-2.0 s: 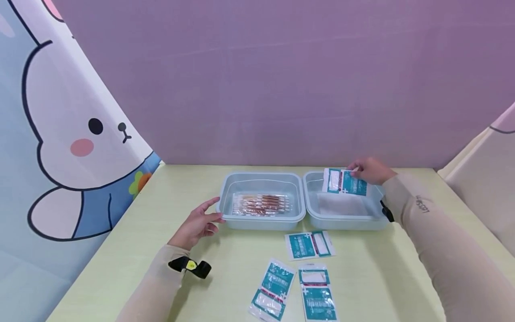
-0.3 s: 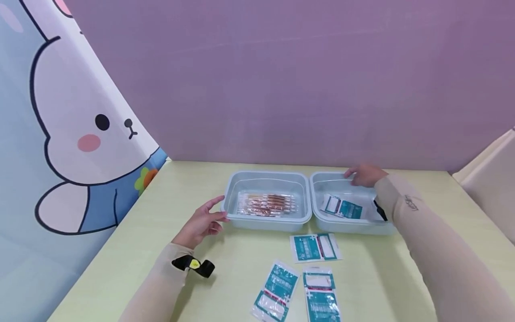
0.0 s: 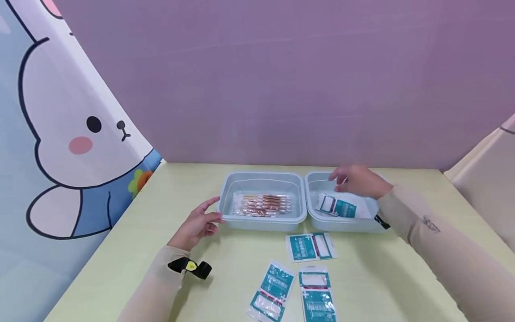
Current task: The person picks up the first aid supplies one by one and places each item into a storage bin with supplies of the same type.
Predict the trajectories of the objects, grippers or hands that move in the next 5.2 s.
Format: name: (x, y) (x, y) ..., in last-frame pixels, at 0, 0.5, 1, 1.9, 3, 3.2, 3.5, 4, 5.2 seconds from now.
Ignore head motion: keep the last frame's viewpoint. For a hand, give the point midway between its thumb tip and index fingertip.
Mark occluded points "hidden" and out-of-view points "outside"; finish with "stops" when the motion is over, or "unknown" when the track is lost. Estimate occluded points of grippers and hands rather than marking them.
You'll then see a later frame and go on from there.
teal and white sachet: (311, 247) (311, 247) (309, 247) (311, 250) (310, 250) (311, 241) (314, 230) (322, 204) hidden
right hand: (330, 188) (315, 243) (310, 249) (305, 249) (302, 236) (304, 226) (309, 215) (316, 189) unknown

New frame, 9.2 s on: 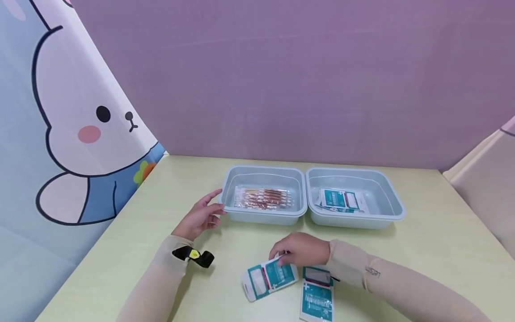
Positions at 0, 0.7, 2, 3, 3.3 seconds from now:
teal and white sachet: (270, 277) (294, 241) (332, 176) (339, 186) hidden
right hand: (272, 263) (301, 232) (344, 171) (349, 179) unknown

